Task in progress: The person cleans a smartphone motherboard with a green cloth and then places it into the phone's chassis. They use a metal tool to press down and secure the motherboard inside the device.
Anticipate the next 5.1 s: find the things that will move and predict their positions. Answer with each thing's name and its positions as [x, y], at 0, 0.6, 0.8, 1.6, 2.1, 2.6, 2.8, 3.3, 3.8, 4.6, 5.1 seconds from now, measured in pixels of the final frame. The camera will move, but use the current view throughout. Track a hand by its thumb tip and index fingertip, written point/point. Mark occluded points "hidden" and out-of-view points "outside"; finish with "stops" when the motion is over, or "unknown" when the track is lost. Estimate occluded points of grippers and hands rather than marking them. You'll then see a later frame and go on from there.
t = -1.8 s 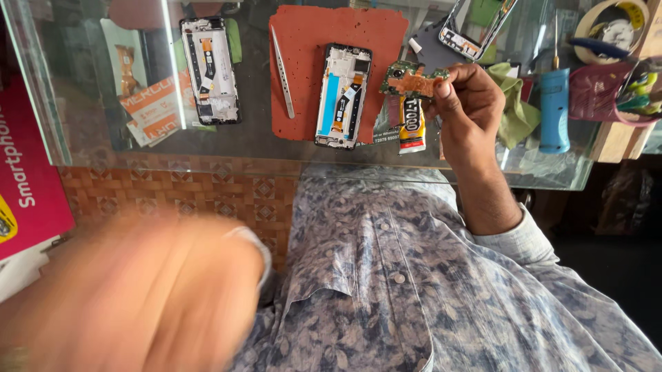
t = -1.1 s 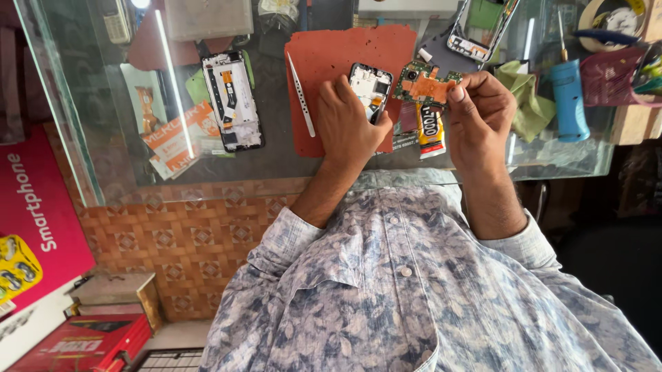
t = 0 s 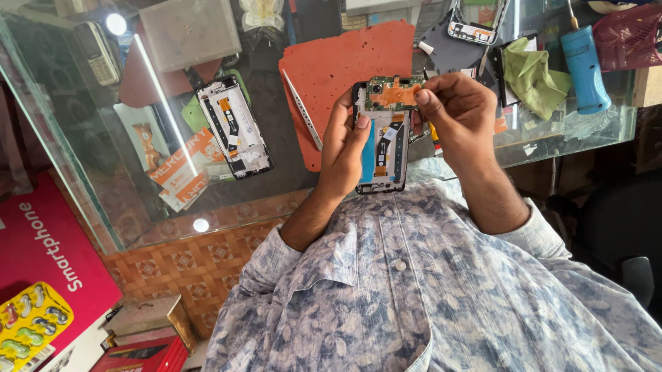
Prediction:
green motherboard with copper foil: [394, 94] [385, 97] [380, 98] [376, 90] [379, 85] [367, 79] [368, 78] [365, 82] [365, 86] [375, 94] [376, 101]
phone chassis with blue strip: [383, 137] [378, 132] [378, 132] [390, 125] [409, 128] [388, 120] [389, 120] [390, 122] [394, 128] [395, 131] [392, 137]
left hand: [364, 119]/[366, 87] [372, 122]/[363, 85] [371, 120]/[363, 84] [361, 103]/[367, 91] [361, 93]/[364, 80] [355, 87]/[360, 70] [355, 88]/[362, 75] [355, 88]/[361, 76] [350, 95]/[354, 82] [362, 115]/[362, 85] [365, 124]/[360, 92]
right hand: [422, 92]/[423, 93] [410, 94]/[411, 90] [407, 96]/[407, 93] [399, 89]/[403, 84] [402, 90]/[420, 83] unknown

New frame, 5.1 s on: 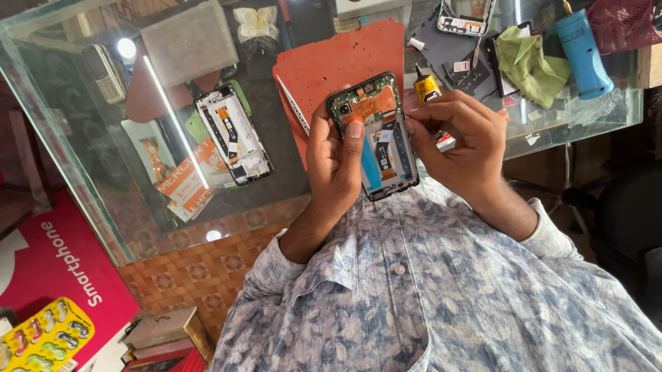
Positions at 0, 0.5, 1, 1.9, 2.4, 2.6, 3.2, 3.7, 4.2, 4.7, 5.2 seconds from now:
green motherboard with copper foil: [366, 103] [370, 113] [374, 120] [362, 109] [391, 125] [395, 131] [402, 147] [398, 138] [383, 124] [388, 133] [399, 155]
phone chassis with blue strip: [376, 138] [377, 141] [379, 141] [374, 142] [393, 156] [395, 159] [400, 157] [396, 157] [386, 150] [388, 154] [395, 153]
left hand: [356, 127]/[350, 96] [363, 134]/[355, 107] [368, 142]/[356, 114] [356, 133]/[331, 90] [375, 151]/[358, 98] [378, 152]/[374, 107] [386, 159]/[390, 123] [378, 156]/[385, 119] [376, 147]/[365, 108] [389, 153]/[373, 111] [394, 166]/[378, 140]
right hand: [412, 121]/[417, 111] [406, 126]/[419, 124] [409, 126]/[419, 129] [432, 128]/[434, 116] [416, 124]/[425, 87] [416, 128]/[422, 110] [414, 135]/[426, 114] [424, 126]/[428, 101] [413, 125]/[417, 103] [418, 123]/[424, 96] [426, 136]/[431, 119]

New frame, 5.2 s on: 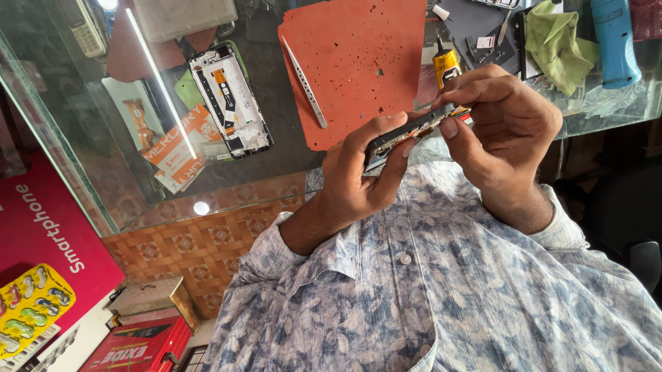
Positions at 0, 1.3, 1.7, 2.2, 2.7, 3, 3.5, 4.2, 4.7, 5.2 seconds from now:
green motherboard with copper foil: [416, 134] [383, 91] [392, 83] [395, 85] [412, 101] [412, 98] [401, 91] [401, 80] [403, 55] [393, 56]
phone chassis with blue strip: [412, 132] [387, 124] [395, 122] [397, 125] [407, 134] [408, 132] [400, 117] [399, 113] [396, 97] [386, 98]
left hand: [408, 146]/[394, 116] [385, 115]/[363, 71] [375, 120]/[370, 62] [366, 103]/[384, 77] [386, 117]/[397, 72] [385, 115]/[394, 78] [393, 116]/[380, 58] [394, 104]/[384, 46] [394, 82]/[393, 17] [384, 74]/[378, 15]
right hand: [449, 115]/[456, 96] [435, 98]/[436, 69] [433, 91]/[435, 65] [435, 98]/[443, 77] [429, 109]/[445, 82] [428, 107]/[448, 77] [424, 98]/[426, 70] [428, 75]/[433, 57] [413, 82]/[429, 32] [412, 80]/[422, 48]

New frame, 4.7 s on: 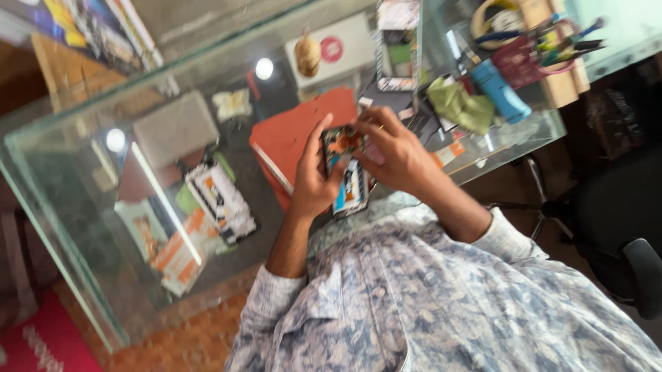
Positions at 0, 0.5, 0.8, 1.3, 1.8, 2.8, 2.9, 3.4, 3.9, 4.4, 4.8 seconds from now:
green motherboard with copper foil: [342, 142] [337, 143] [339, 142] [335, 143] [338, 149] [350, 161] [346, 162] [302, 160] [278, 203] [301, 192] [324, 179]
phone chassis with blue strip: [346, 172] [342, 174] [343, 170] [341, 171] [343, 176] [353, 182] [352, 180] [315, 191] [292, 226] [310, 217] [334, 214]
metal tweezers: [274, 169] [274, 169] [274, 169] [274, 169] [274, 169] [274, 169] [274, 169] [274, 169] [274, 169] [331, 134] [432, 160]
left hand: [344, 160]/[328, 118] [336, 156]/[319, 118] [339, 154]/[325, 119] [326, 147]/[323, 123] [327, 157]/[331, 137] [353, 178]/[334, 142] [353, 180]/[336, 146] [308, 177]/[282, 147] [282, 217]/[254, 192] [300, 206]/[274, 177] [321, 193]/[299, 161]
right hand: [356, 158]/[353, 123] [356, 156]/[355, 133] [362, 145]/[355, 132] [483, 68]/[480, 46] [358, 153]/[360, 145] [357, 170]/[356, 150] [354, 173]/[354, 152] [408, 119]/[408, 114] [285, 172]/[292, 159] [336, 129]/[342, 114] [429, 151]/[415, 132]

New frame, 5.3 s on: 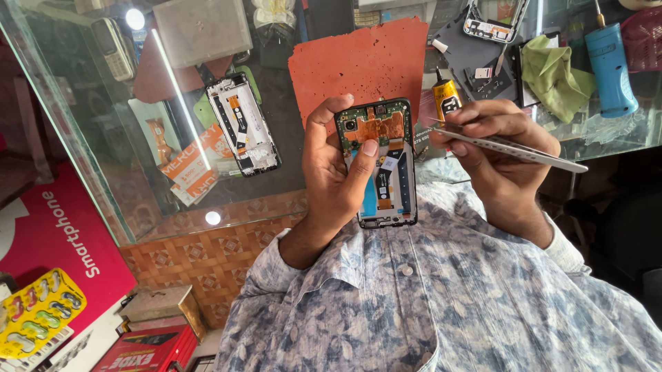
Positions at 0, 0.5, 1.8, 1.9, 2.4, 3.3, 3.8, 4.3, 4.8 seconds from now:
green motherboard with copper foil: [374, 126] [403, 142] [412, 154] [407, 148] [402, 126] [410, 123] [414, 125] [416, 132] [411, 135]
phone chassis with blue strip: [381, 164] [399, 173] [404, 185] [398, 181] [399, 153] [410, 150] [413, 145] [415, 146] [410, 161]
metal tweezers: [507, 149] [508, 156] [551, 126] [565, 133] [478, 141] [495, 121] [502, 119] [512, 113] [500, 116]
left hand: [373, 143]/[348, 107] [395, 158]/[375, 109] [389, 156]/[388, 131] [381, 152]/[380, 126] [380, 136]/[373, 115] [401, 148]/[388, 98] [395, 141]/[395, 106] [400, 147]/[400, 117] [391, 147]/[394, 120]
right hand: [460, 144]/[465, 133] [450, 143]/[458, 133] [532, 115]/[544, 103] [556, 130]/[550, 124] [428, 123]/[442, 110] [435, 108]/[452, 93] [439, 113]/[462, 97] [441, 115]/[460, 99] [443, 133]/[441, 115]

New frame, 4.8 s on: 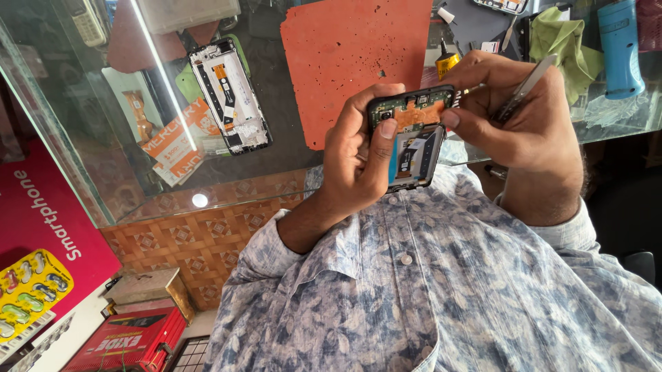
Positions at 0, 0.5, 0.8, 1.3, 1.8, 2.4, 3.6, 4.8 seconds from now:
green motherboard with copper foil: [414, 114] [409, 114] [409, 112] [406, 103] [416, 111] [421, 133] hidden hidden
phone chassis with blue strip: [412, 142] [407, 146] [407, 144] [407, 153] [413, 144] [419, 138] [340, 143] [331, 153]
metal tweezers: [523, 90] [515, 99] [510, 101] [535, 90] [524, 97] [518, 112] [546, 79] [503, 70]
left hand: [392, 126]/[396, 96] [394, 125]/[393, 96] [395, 121]/[394, 91] [386, 112]/[392, 76] [398, 123]/[398, 91] [414, 146]/[414, 107] [316, 98]/[362, 73] [324, 83]/[366, 74]
right hand: [449, 113]/[447, 92] [444, 123]/[448, 99] [439, 115]/[441, 96] [462, 113]/[449, 87] [451, 110]/[451, 87] [437, 117]/[455, 98] [487, 81]/[477, 67] [478, 75]/[472, 62]

